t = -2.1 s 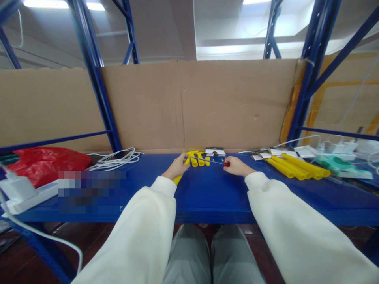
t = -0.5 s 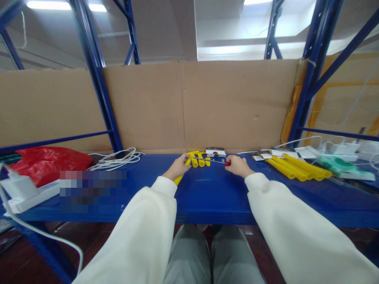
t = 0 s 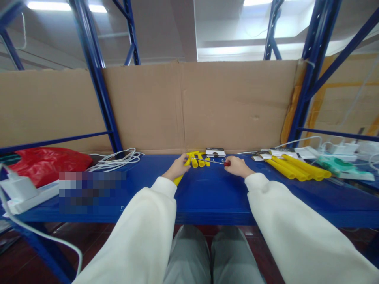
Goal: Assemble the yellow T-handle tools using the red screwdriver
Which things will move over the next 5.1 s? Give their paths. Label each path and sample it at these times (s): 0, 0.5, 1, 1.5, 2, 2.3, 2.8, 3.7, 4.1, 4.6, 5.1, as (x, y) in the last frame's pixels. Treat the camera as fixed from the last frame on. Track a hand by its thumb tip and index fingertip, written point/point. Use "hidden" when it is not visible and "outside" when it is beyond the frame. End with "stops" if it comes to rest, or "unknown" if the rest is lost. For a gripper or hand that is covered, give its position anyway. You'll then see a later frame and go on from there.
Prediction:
red-handled screwdriver: (221, 163) (221, 164) (221, 164) (222, 163) (222, 163) (222, 163) (222, 163) (217, 177) stops
right hand: (226, 166)/(225, 167) (226, 167)/(225, 166) (227, 168)/(226, 166) (226, 166)/(225, 166) (226, 165)/(225, 165) (224, 167)/(224, 164) (225, 167)/(225, 166) (213, 169)/(212, 167) (195, 154)/(193, 156) (197, 156)/(196, 158) (230, 161)/(229, 163)

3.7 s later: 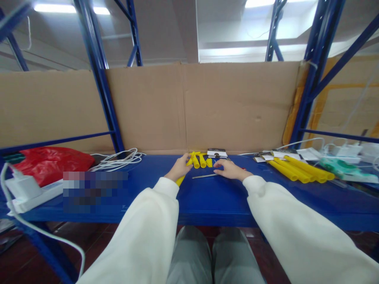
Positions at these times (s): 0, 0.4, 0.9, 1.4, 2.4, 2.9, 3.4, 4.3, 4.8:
yellow T-handle tool: (186, 169) (188, 167) (189, 168) (186, 169) (186, 168) (187, 168) (195, 168) stops
left hand: (192, 165)/(193, 158) (193, 163)/(196, 156) (193, 164)/(195, 157) (194, 163)/(193, 156) (194, 163)/(193, 155) (191, 165)/(195, 158) (199, 167)/(205, 165) stops
right hand: (215, 170)/(213, 168) (197, 155)/(195, 157) (198, 157)/(198, 159) (231, 162)/(230, 164) (228, 162)/(226, 164) (226, 159)/(223, 161) (206, 161)/(208, 167) unknown

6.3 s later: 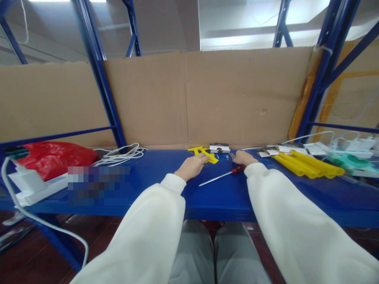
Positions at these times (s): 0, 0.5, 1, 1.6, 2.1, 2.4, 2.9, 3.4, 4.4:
yellow T-handle tool: (199, 163) (199, 163) (194, 164) (180, 164) (182, 165) (183, 165) (182, 165) (180, 165) hidden
left hand: (202, 163)/(211, 158) (203, 164)/(211, 159) (200, 161)/(212, 154) (185, 159)/(187, 155) (184, 161)/(186, 156) (185, 162)/(187, 157) (186, 162)/(187, 158) (184, 166)/(182, 163) unknown
right hand: (234, 160)/(235, 157) (226, 152)/(224, 149) (216, 155)/(207, 154) (216, 154)/(214, 154) (215, 155)/(214, 155) (213, 158)/(211, 155) (216, 162)/(208, 158) (218, 161)/(211, 159) (218, 161)/(212, 159)

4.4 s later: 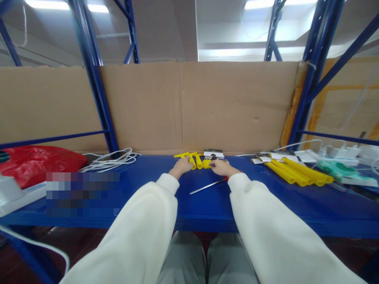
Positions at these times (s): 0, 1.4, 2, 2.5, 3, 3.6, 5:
yellow T-handle tool: hidden (293, 162) (216, 145) (206, 157) (207, 156) (186, 151) (179, 149)
black and white cardboard sleeve: hidden (279, 154) (208, 139) (201, 150) (202, 149) (199, 151) (194, 150)
right hand: (213, 167)/(206, 165) (296, 165)/(292, 163) (219, 150)/(218, 146) (209, 161)/(206, 156) (209, 160)/(209, 151) (203, 158)/(200, 149) (201, 155)/(205, 156)

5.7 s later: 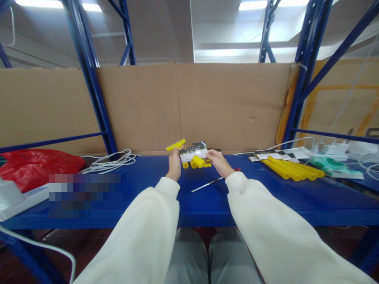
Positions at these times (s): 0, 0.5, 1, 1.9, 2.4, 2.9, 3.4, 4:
yellow T-handle tool: (176, 149) (177, 151) (175, 151) (174, 154) (172, 154) (175, 157) (178, 161) (185, 164)
black and white cardboard sleeve: (194, 151) (192, 159) (191, 159) (190, 159) (190, 159) (195, 155) (216, 148) (213, 149)
left hand: (177, 146)/(184, 144) (188, 148)/(185, 145) (178, 144)/(187, 147) (178, 150)/(186, 147) (175, 150)/(184, 148) unknown
right hand: (202, 153)/(205, 155) (201, 156)/(203, 157) (196, 157)/(202, 159) (198, 157)/(201, 158) (199, 159)/(202, 158) (205, 154)/(206, 153) (224, 148)/(228, 144) (220, 145)/(221, 143)

